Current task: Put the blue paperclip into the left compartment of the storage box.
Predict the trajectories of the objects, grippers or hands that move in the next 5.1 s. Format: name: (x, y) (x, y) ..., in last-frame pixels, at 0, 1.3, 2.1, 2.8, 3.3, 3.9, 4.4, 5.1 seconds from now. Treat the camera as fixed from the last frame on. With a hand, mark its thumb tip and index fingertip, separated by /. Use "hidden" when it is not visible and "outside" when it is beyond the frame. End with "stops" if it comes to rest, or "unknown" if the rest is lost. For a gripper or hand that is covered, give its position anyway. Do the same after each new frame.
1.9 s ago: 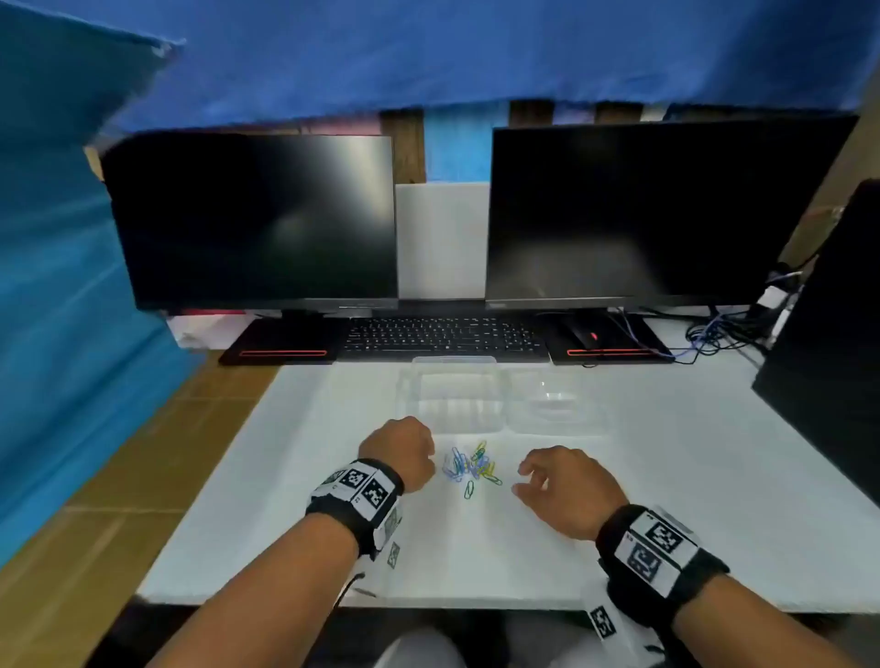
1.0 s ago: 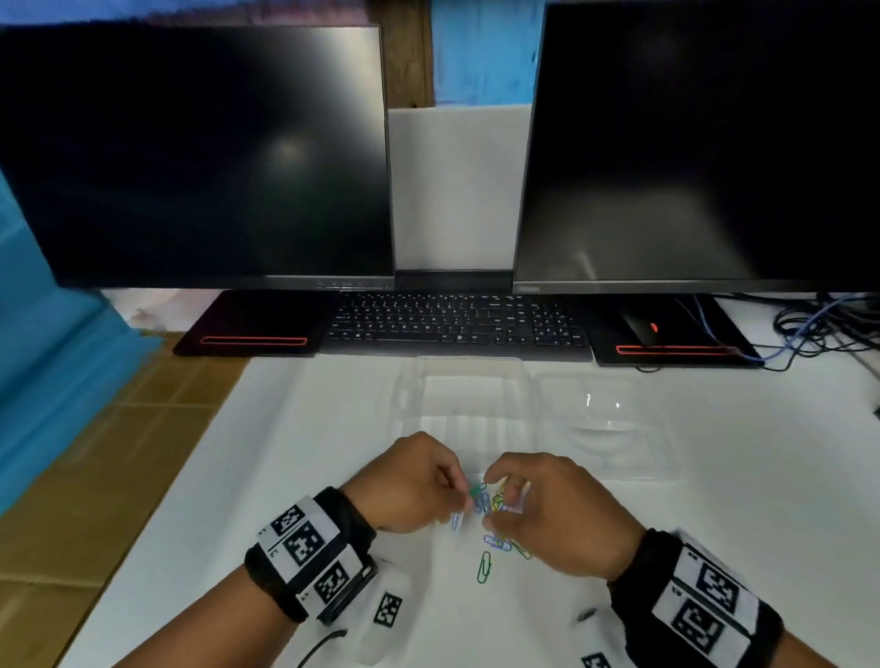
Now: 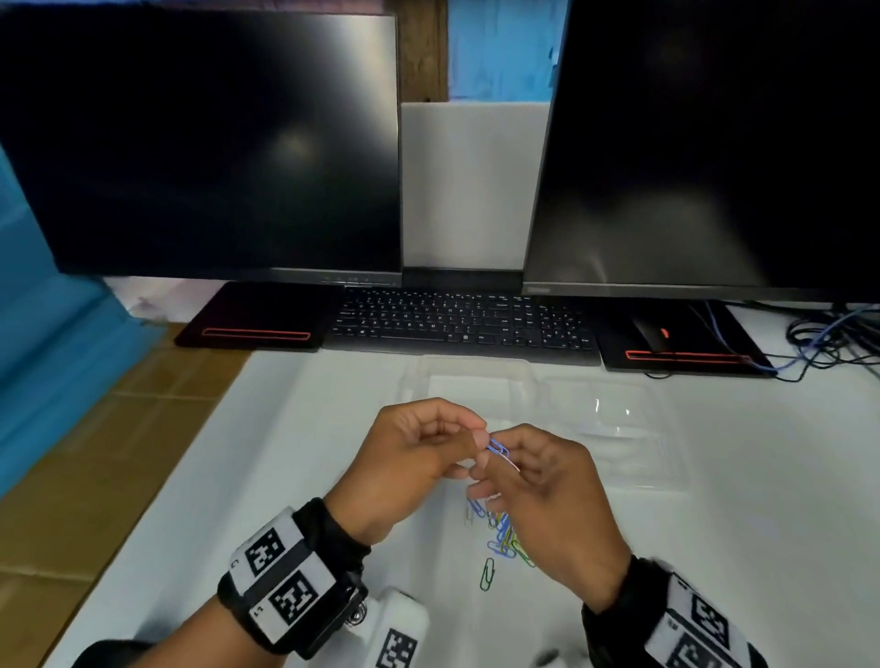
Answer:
blue paperclip: (499, 449) hidden (465, 388) (491, 374) stops
blue paperclip: hidden hidden hidden hidden hidden (486, 455) (469, 406) (475, 373)
blue paperclip: hidden hidden hidden hidden hidden (501, 453) (500, 448) (521, 428)
left hand: (483, 437)/(486, 431) (492, 492)/(482, 467) (455, 359)/(460, 356) (485, 507)/(494, 509) (464, 497)/(476, 500) (474, 457)/(484, 448) (465, 417)/(468, 409) (517, 413)/(519, 420)
right hand: (483, 455)/(477, 463) (500, 457)/(484, 460) (459, 413)/(452, 426) (507, 490)/(498, 502) (521, 492)/(512, 483) (512, 469)/(508, 473) (513, 464)/(508, 466) (528, 442)/(520, 444)

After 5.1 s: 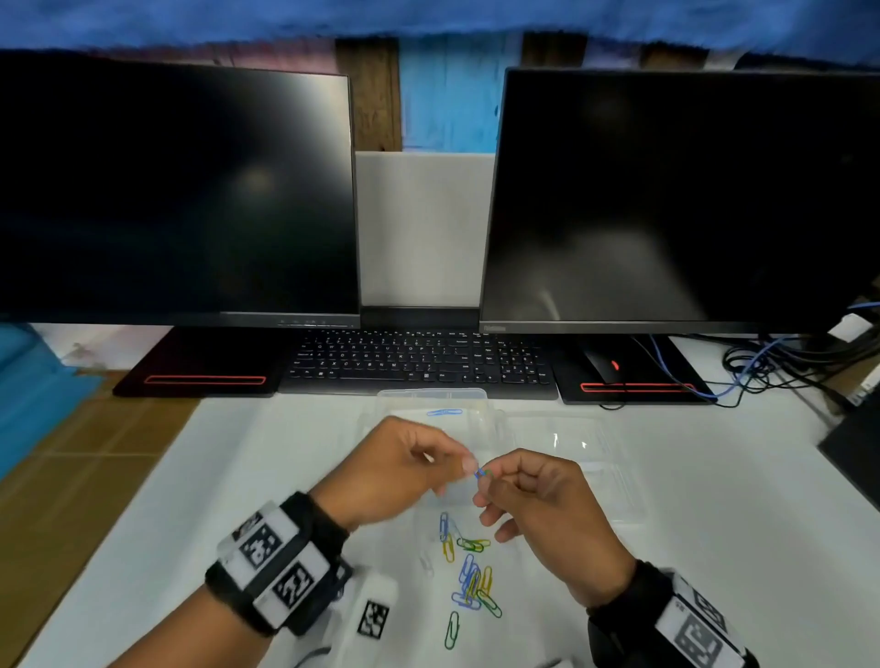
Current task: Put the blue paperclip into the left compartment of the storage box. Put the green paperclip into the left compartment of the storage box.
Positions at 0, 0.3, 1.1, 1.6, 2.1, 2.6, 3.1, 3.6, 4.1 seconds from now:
blue paperclip: (480, 472) (458, 475) (458, 476) (463, 471) (465, 485) (466, 529) (421, 413) hidden hidden
green paperclip: hidden (469, 481) (464, 487) (464, 480) (479, 471) (495, 462) (488, 487) (423, 463) (423, 463)
left hand: (475, 458)/(477, 464) (446, 472)/(457, 483) (451, 467)/(457, 470) (450, 465)/(457, 467) (457, 473)/(459, 476) (455, 517)/(467, 514) (398, 410)/(413, 418) (410, 541)/(423, 547) (419, 568)/(424, 568)
right hand: (488, 486)/(479, 489) (470, 496)/(470, 475) (481, 494)/(471, 492) (463, 494)/(469, 490) (462, 502)/(459, 498) (500, 463)/(495, 464) (496, 488)/(484, 492) (480, 477)/(474, 480) (458, 530)/(428, 506)

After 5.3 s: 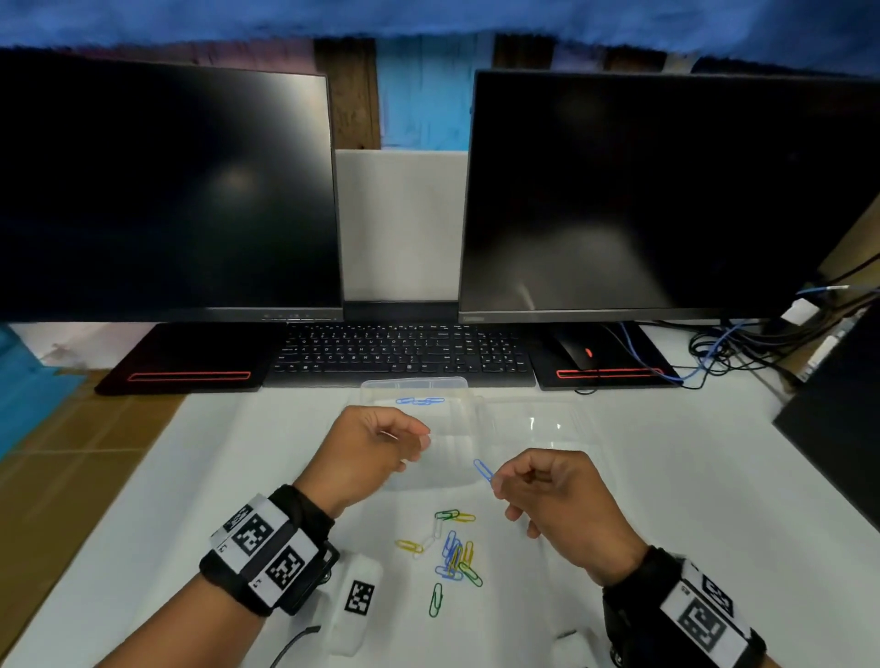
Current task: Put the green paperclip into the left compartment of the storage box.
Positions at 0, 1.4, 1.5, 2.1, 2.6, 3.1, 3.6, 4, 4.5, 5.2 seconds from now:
yellow paperclip: (410, 547) hidden hidden hidden hidden hidden (458, 464) (457, 461) (458, 467) (457, 469)
green paperclip: (445, 514) (445, 514) (444, 517) (468, 499) (469, 493) (472, 503) (487, 491) (485, 495) (490, 490) (478, 507)
white paperclip: hidden hidden hidden (452, 479) (467, 462) (474, 464) (480, 455) hidden hidden hidden
left hand: (426, 441)/(427, 439) (429, 556)/(421, 537) (431, 559)/(425, 536) (439, 491)/(440, 497) (464, 471)/(462, 461) (460, 477)/(457, 458) (452, 477)/(460, 454) (445, 459)/(450, 450) (447, 475)/(458, 459) (449, 468)/(468, 460)
right hand: (498, 481)/(498, 495) (452, 505)/(436, 510) (448, 516)/(422, 513) (469, 480)/(466, 484) (471, 468)/(461, 444) (468, 476)/(457, 449) (480, 460)/(477, 463) (477, 462)/(473, 467) (481, 457)/(473, 454) (465, 477)/(458, 473)

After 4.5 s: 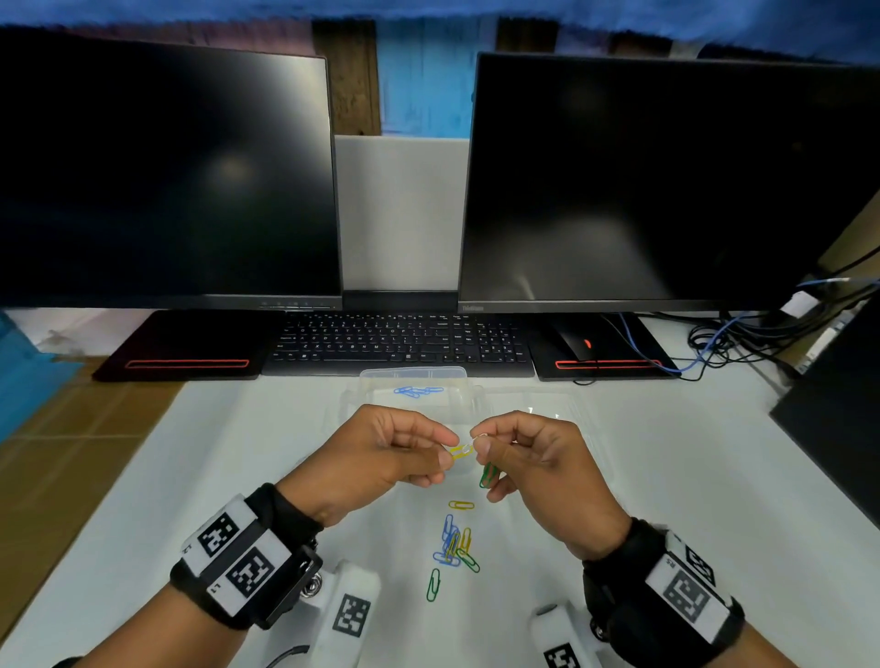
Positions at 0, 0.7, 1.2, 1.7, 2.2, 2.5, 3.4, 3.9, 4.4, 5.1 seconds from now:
yellow paperclip: (457, 452) (456, 454) (452, 467) (457, 457) (451, 447) (451, 442) (460, 464) (408, 418) (415, 381) (397, 417)
green paperclip: (488, 475) (476, 492) (486, 484) (478, 510) (491, 486) (492, 487) (494, 484) (499, 475) (473, 427) (478, 450)
left hand: (445, 462)/(456, 446) (447, 455)/(466, 447) (441, 464)/(458, 463) (444, 464)/(447, 457) (430, 451)/(446, 445) (436, 443)/(445, 438) (446, 463)/(455, 456) (396, 421)/(396, 416) (402, 382)/(409, 382) (386, 411)/(389, 407)
right hand: (479, 444)/(471, 441) (463, 464)/(456, 460) (474, 451)/(465, 450) (457, 474)/(451, 444) (476, 453)/(471, 454) (475, 453)/(469, 451) (480, 448)/(473, 450) (489, 445)/(490, 452) (466, 408)/(460, 413) (474, 429)/(465, 434)

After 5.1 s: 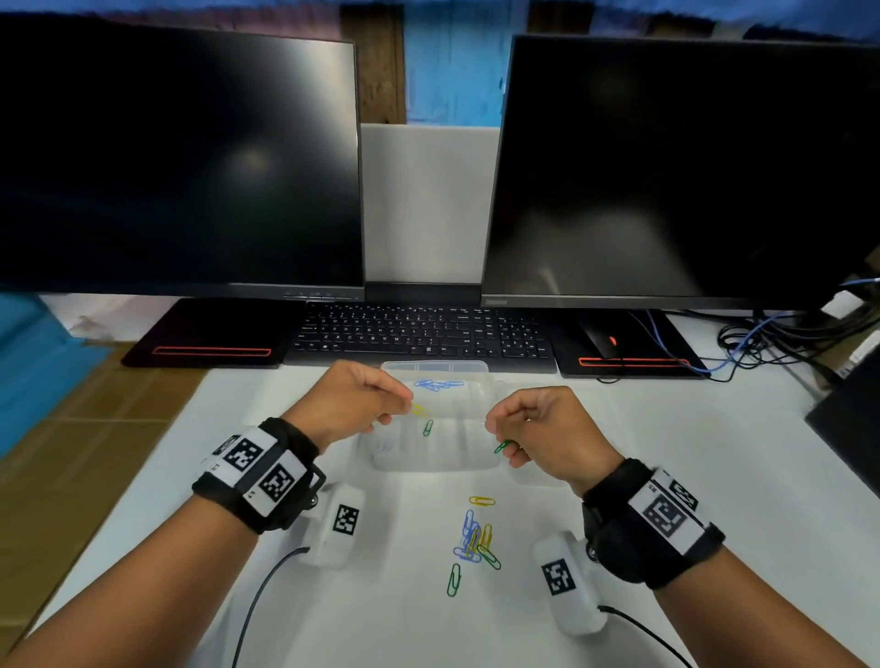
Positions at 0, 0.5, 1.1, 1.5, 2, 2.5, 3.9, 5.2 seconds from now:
yellow paperclip: (419, 410) (473, 430) (461, 444) stops
green paperclip: (502, 446) (514, 445) (490, 429) (474, 419) (472, 410) (471, 417) (484, 439) (491, 436)
left hand: (409, 404)/(411, 400) (458, 421)/(471, 426) (423, 405)/(431, 406) (429, 402)/(431, 411) (465, 417)/(465, 413) (458, 418)/(464, 418) (478, 426)/(475, 414) (488, 447)/(491, 435)
right hand: (497, 425)/(489, 430) (506, 422)/(503, 426) (477, 408)/(480, 407) (478, 405)/(472, 403) (480, 394)/(471, 380) (501, 422)/(497, 417) (482, 451)/(485, 447) (495, 446)/(493, 450)

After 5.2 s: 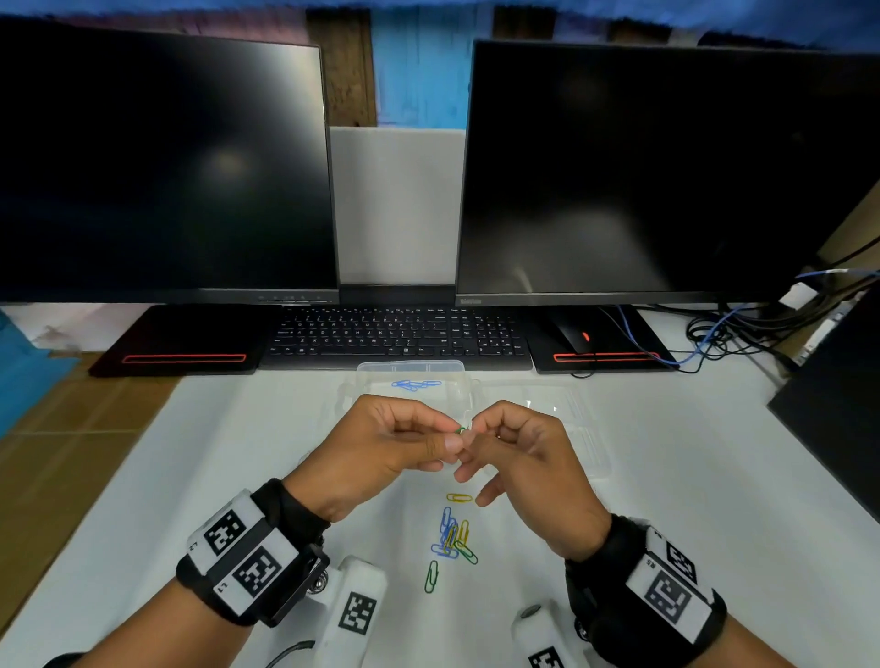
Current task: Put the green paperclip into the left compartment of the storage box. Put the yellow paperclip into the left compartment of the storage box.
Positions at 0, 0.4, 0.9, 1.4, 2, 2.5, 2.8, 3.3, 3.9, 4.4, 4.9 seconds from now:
green paperclip: (462, 432) (449, 416) (401, 396) (385, 398) (409, 442) stops
yellow paperclip: (459, 497) (459, 497) (459, 497) (459, 497) (459, 497) (459, 497) (456, 500) (452, 418) stops
blue paperclip: hidden hidden hidden hidden hidden hidden hidden hidden (441, 535) (437, 475) (445, 445)
left hand: (458, 443)/(462, 431) (442, 419)/(446, 420) (400, 400)/(398, 396) (376, 400)/(381, 398) (367, 370)/(373, 376) (434, 507)/(425, 518) (459, 516)/(435, 512) (422, 492)/(432, 506) (427, 526)/(429, 524) (420, 481)/(424, 473) (404, 436)/(411, 433)
right hand: (466, 442)/(464, 446) (471, 435)/(470, 445) (467, 429)/(472, 442) (434, 417)/(437, 429) (397, 411)/(405, 426) (457, 484)/(455, 491) (456, 500)/(464, 497) (450, 418)/(467, 425) (443, 520)/(451, 516) (442, 484)/(443, 486) (446, 442)/(443, 446)

